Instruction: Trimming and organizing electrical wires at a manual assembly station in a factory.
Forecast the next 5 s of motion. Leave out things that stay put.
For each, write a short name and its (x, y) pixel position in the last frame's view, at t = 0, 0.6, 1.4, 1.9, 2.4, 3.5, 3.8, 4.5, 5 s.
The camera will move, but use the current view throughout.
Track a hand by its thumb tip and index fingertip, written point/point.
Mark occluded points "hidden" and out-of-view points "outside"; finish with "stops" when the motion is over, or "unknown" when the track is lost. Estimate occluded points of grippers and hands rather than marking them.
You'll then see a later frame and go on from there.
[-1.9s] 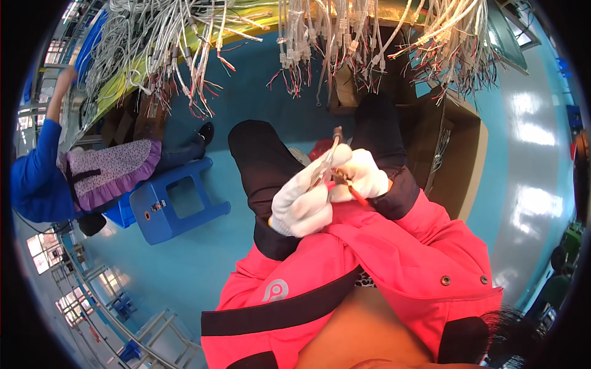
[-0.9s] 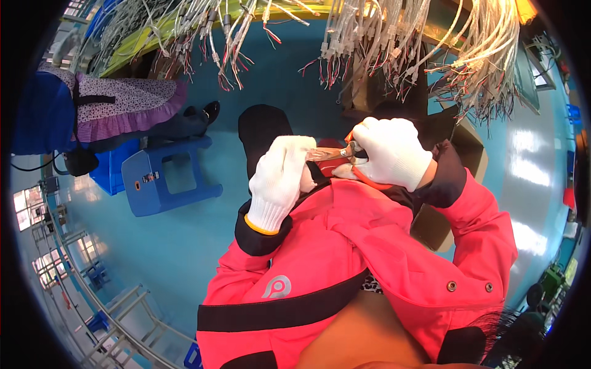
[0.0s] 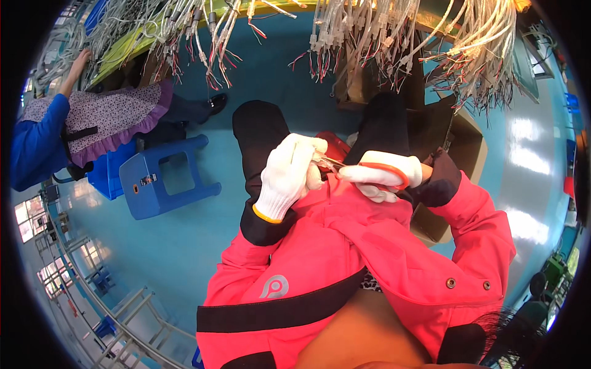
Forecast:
red-handled scissors: (358, 168) (362, 151) (352, 172) (397, 125) (393, 107) (313, 118) (265, 58) outside outside
grey cable with connector: (323, 164) (343, 138) (323, 150) (316, 169) (294, 144) (252, 110) (208, 57) (269, 69) outside
left hand: (312, 150)/(318, 147) (328, 154)/(331, 148) (323, 161)/(329, 173) (317, 178)/(326, 175) (297, 158)/(297, 161) (137, 163)/(215, 157) (199, 103)/(227, 85) (263, 130)/(276, 134) (193, 88)/(199, 79)
right hand: (347, 170)/(378, 192) (365, 135)/(364, 171) (335, 176)/(349, 187) (384, 116)/(395, 138) (390, 106)/(405, 119) (288, 134)/(271, 114) (237, 89)/(239, 105) outside unknown

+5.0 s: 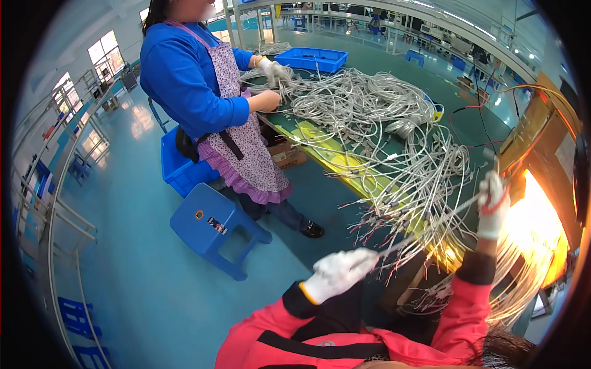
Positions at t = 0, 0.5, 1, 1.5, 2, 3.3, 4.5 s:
red-handled scissors: (496, 187) (441, 197) stops
grey cable with connector: (429, 227) (419, 190) hidden hidden hidden hidden hidden
left hand: (372, 264)/(374, 258) (405, 199)/(392, 195) (410, 186)/(402, 167) (410, 186)/(404, 166) (411, 185)/(404, 167) stops
right hand: (494, 174)/(488, 175) (440, 191)/(438, 197) stops

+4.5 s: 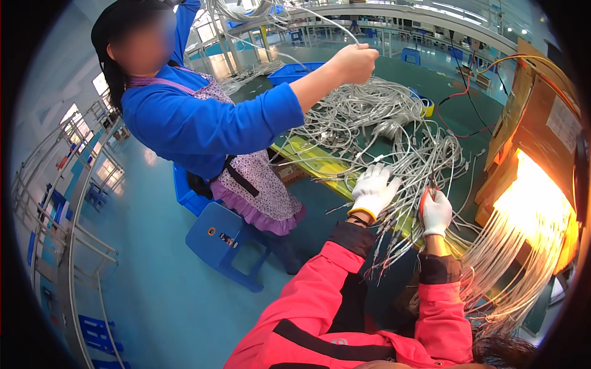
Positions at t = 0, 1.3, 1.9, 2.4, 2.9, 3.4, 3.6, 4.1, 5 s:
right hand: (426, 188)/(428, 194) (426, 188)/(428, 194) (425, 188)/(428, 193) (428, 188)/(429, 193) (433, 184)/(435, 189) (429, 180)/(432, 182) (428, 179)/(430, 182) stops

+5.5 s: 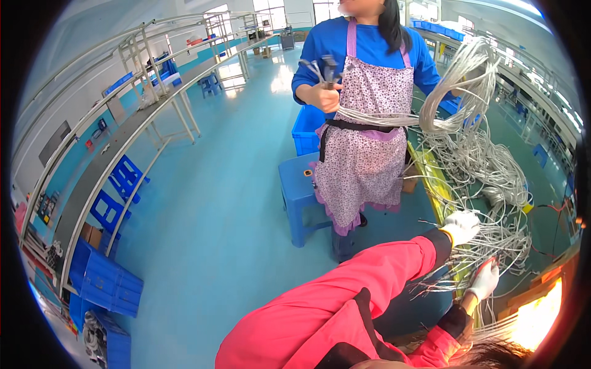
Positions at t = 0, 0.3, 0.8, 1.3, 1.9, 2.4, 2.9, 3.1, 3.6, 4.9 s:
red-handled scissors: (489, 262) (489, 262) (497, 268) (496, 267) (497, 266) (492, 264) (477, 312) (469, 351) outside outside
left hand: (476, 228)/(474, 226) (475, 232)/(471, 230) (491, 258)/(496, 240) (490, 259)/(493, 241) (490, 258)/(494, 241) (485, 256)/(490, 239) (485, 254)/(490, 240) (481, 247)/(486, 233) (516, 296)/(510, 291) (544, 282)/(544, 269)
right hand: (492, 257)/(488, 262) (491, 257)/(488, 265) (499, 262)/(492, 267) (498, 261)/(495, 267) (500, 260)/(496, 268) (496, 262)/(492, 267) (475, 301)/(469, 303) (470, 342)/(465, 342) outside outside

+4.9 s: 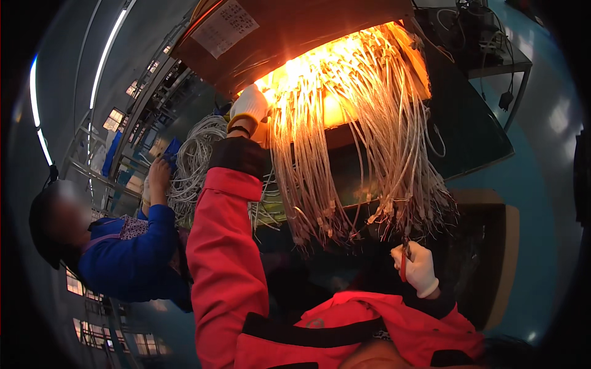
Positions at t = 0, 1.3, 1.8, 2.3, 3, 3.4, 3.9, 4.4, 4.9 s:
red-handled scissors: (405, 252) (285, 116) (294, 119) (299, 130) (284, 246) (302, 255) (306, 274) (306, 275) (306, 280)
grey cable with connector: hidden (224, 165) (201, 184) (259, 217) (276, 238) (267, 218) (270, 229) (271, 230) (281, 233)
left hand: (271, 95)/(261, 98) (228, 163)/(226, 151) (174, 181)/(178, 169) (253, 232)/(253, 215) (279, 257)/(294, 245) (258, 238)/(272, 232) (270, 236)/(283, 228) (273, 237)/(288, 231) (283, 241)/(295, 237)
right hand: (395, 252)/(396, 256) (281, 125)/(299, 118) (287, 121)/(301, 112) (288, 142)/(291, 131) (291, 248)/(282, 244) (296, 254)/(299, 270) (311, 265)/(312, 294) (307, 266)/(312, 294) (305, 280)/(314, 299)

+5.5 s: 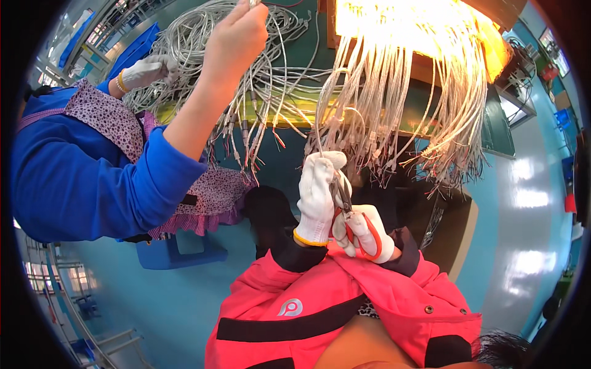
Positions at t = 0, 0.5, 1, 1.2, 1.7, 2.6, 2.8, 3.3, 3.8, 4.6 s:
grey cable with connector: (319, 148) (325, 149) (329, 150) (333, 151) (340, 156) (343, 165) (339, 161) (335, 158) (343, 168) (347, 169)
left hand: (319, 158)/(336, 158) (320, 160)/(335, 160) (320, 161)/(332, 154) (327, 165)/(336, 156) (330, 166)/(346, 164) (336, 179)/(350, 180) (334, 179)/(348, 175) (331, 182)/(336, 159) (329, 180)/(346, 171) (349, 198)/(339, 175)
right hand: (351, 214)/(345, 238) (347, 211)/(353, 234) (359, 198)/(354, 240) (363, 196)/(355, 240) (358, 198)/(352, 237) (364, 205)/(351, 240) (360, 200)/(352, 235) (331, 221)/(342, 215) (333, 219)/(338, 224) (338, 220)/(347, 231)

